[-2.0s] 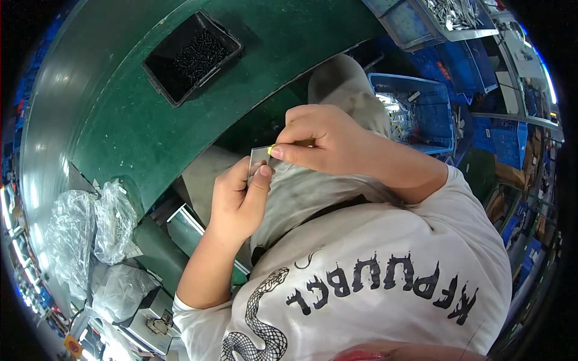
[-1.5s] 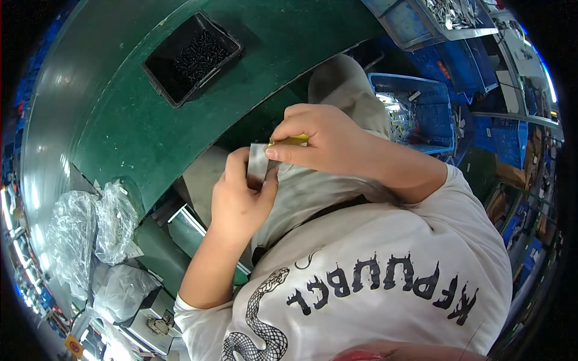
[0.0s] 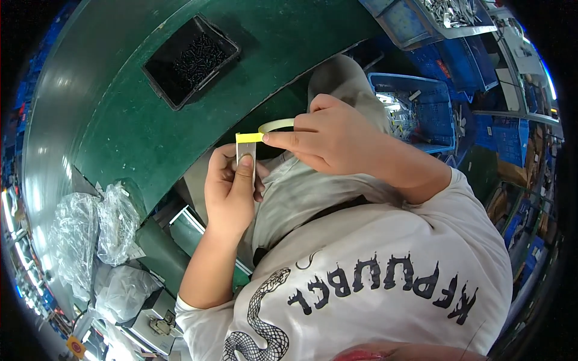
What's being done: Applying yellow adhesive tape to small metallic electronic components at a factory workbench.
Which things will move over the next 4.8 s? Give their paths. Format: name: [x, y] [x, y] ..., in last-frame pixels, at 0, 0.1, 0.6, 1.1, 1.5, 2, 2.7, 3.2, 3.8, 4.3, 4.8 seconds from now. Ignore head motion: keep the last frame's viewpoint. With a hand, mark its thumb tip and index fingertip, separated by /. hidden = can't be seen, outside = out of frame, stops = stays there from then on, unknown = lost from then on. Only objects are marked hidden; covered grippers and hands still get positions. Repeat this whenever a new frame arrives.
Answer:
yellow tape roll: [287, 129] [288, 130] [288, 131] [285, 132] [284, 127] [292, 124] [285, 129] [271, 32] [255, 20] [254, 23] [254, 27]
flat silver metal strip: [247, 162] [246, 162] [248, 161] [241, 163] [245, 155] [246, 162] [253, 186] [216, 103] [203, 63] [205, 64] [210, 66]
left hand: [250, 157]/[247, 150] [260, 162]/[245, 148] [254, 165]/[234, 133] [250, 164]/[238, 133] [249, 158]/[246, 139] [241, 156]/[248, 146] [247, 145]/[251, 148] [205, 40]/[213, 50] [199, 25]/[206, 32] [200, 27]/[207, 32] [204, 29]/[209, 36]
right hand: [294, 150]/[269, 140] [295, 151]/[269, 140] [293, 154]/[268, 141] [294, 156]/[267, 148] [295, 154]/[266, 141] [303, 144]/[272, 132] [300, 143]/[271, 142] [251, 28]/[231, 35] [231, 11]/[218, 26] unknown

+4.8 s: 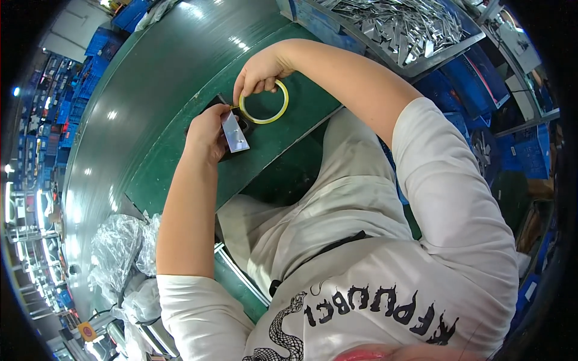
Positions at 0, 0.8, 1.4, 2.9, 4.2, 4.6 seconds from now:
yellow tape roll: [264, 100] [277, 92] [277, 94] [277, 94] [282, 95] [282, 162]
flat silver metal strip: [234, 133] [226, 191] hidden hidden hidden hidden
left hand: [227, 104]/[232, 109] [205, 139]/[214, 158] [314, 207]/[308, 169] [282, 202]/[278, 191] [263, 186]/[274, 192] [260, 185]/[265, 187]
right hand: [246, 96]/[239, 106] [276, 118]/[268, 115] [325, 185]/[315, 177] [378, 3]/[381, 4] [287, 113]/[285, 105] [302, 168]/[297, 163]

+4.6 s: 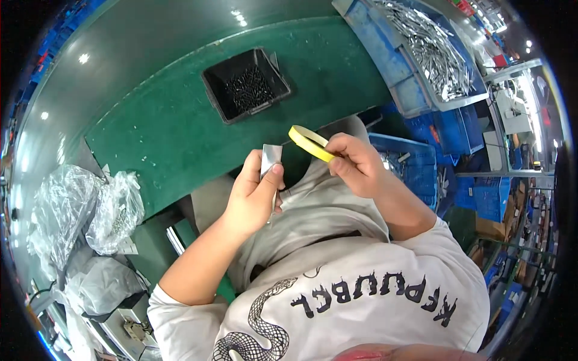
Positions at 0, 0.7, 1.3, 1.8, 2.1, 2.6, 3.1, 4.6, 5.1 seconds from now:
yellow tape roll: [313, 144] [306, 157] [300, 165] [302, 159] [306, 156] [305, 156] [304, 157] [345, 128] [307, 70]
flat silver metal strip: [270, 173] [275, 179] [273, 188] [271, 195] [265, 183] [267, 187] [265, 176] [274, 184] [265, 102]
left hand: [277, 164]/[279, 167] [285, 174]/[282, 176] [274, 165]/[277, 185] [284, 179]/[274, 172] [273, 172]/[272, 164] [273, 172]/[272, 167] [271, 173]/[264, 160] [287, 133]/[285, 147] [257, 61]/[258, 70]
right hand: [332, 157]/[325, 150] [319, 174]/[316, 164] [312, 184]/[308, 172] [310, 179]/[306, 167] [309, 176]/[303, 164] [307, 177]/[300, 163] [307, 178]/[299, 163] [324, 142]/[311, 136] [279, 60]/[270, 60]

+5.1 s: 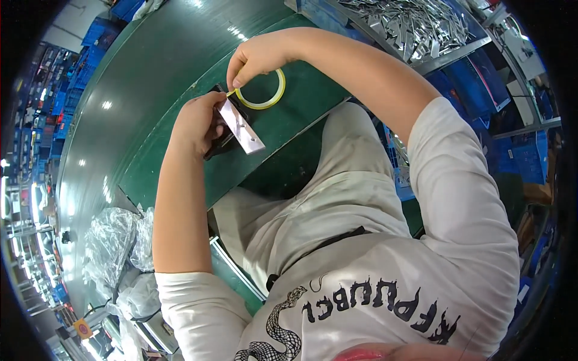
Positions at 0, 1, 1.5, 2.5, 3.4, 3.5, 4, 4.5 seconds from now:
yellow tape roll: [260, 88] [282, 100] stops
flat silver metal strip: [240, 126] [255, 207] hidden hidden hidden hidden hidden hidden
flat silver metal strip: hidden hidden hidden hidden hidden hidden [309, 133] [267, 211]
left hand: [221, 95]/[225, 101] [239, 155]/[246, 160] [352, 206]/[364, 193] [293, 210]/[293, 199] [292, 206]/[285, 204] [291, 207]/[284, 205] [280, 212]/[272, 186] [263, 191]/[280, 202]
right hand: [235, 87]/[233, 88] [303, 164]/[296, 154] [342, 220]/[329, 206] [417, 28]/[420, 27] [371, 2]/[373, 4] outside [334, 95]/[343, 97] [281, 126]/[278, 112]

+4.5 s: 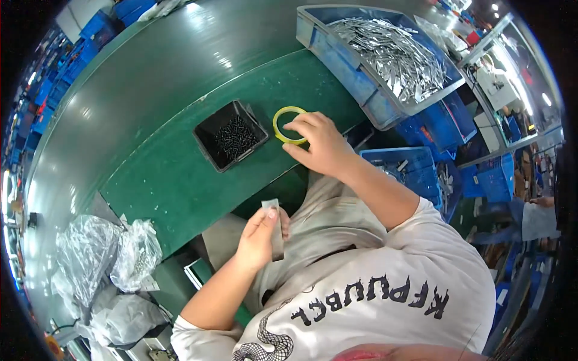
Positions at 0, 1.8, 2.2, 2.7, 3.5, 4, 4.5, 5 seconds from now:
yellow tape roll: [293, 125] [290, 200] [288, 199] [289, 190] [297, 191] stops
flat silver metal strip: [275, 229] [268, 216] [270, 236] [261, 220] [266, 223] [267, 214] [263, 217] [267, 224]
left hand: [273, 209]/[287, 220] [273, 206]/[278, 211] [272, 207]/[276, 220] [265, 215]/[259, 203] [279, 220]/[271, 206] [270, 210]/[270, 206] [258, 207]/[260, 202] [260, 209]/[260, 201]
right hand: [291, 149]/[290, 136] [295, 208]/[293, 201] [295, 215]/[292, 205] [294, 209]/[283, 193] [301, 210]/[285, 201] [300, 217]/[284, 205] [303, 209]/[287, 194] [301, 210]/[284, 197]

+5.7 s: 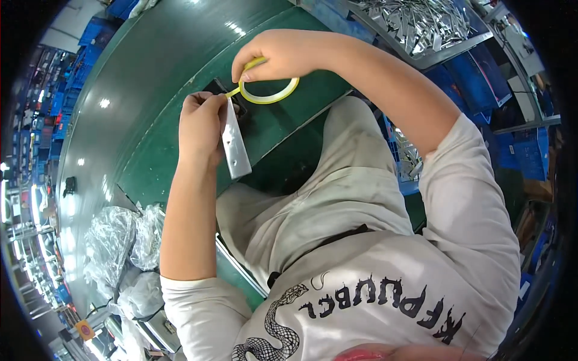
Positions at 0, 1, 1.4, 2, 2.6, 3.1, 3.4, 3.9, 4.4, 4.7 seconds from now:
yellow tape roll: [269, 80] [277, 89] [277, 89] [277, 89] [277, 89] [277, 89] [277, 89] [283, 96] [282, 173] [282, 176]
flat silver metal strip: [234, 138] [246, 200] [314, 194] hidden hidden hidden hidden hidden hidden hidden
flat silver metal strip: hidden hidden hidden hidden hidden [411, 9] [310, 165] [251, 185] [262, 196] [261, 197]
left hand: [222, 96]/[216, 96] [229, 163]/[239, 155] [313, 183]/[320, 159] [281, 202]/[275, 185] [280, 197]/[275, 188] [286, 202]/[281, 192] [287, 212]/[266, 173] [258, 185]/[267, 181] [261, 189]/[267, 187] [261, 189]/[267, 188]
right hand: [246, 79]/[241, 79] [290, 135]/[275, 123] [314, 219]/[309, 215] [451, 82]/[454, 87] [442, 27]/[444, 28] [433, 12]/[437, 12] [309, 160]/[315, 155] [296, 114]/[293, 105] [301, 183]/[298, 174] [299, 186]/[296, 177]

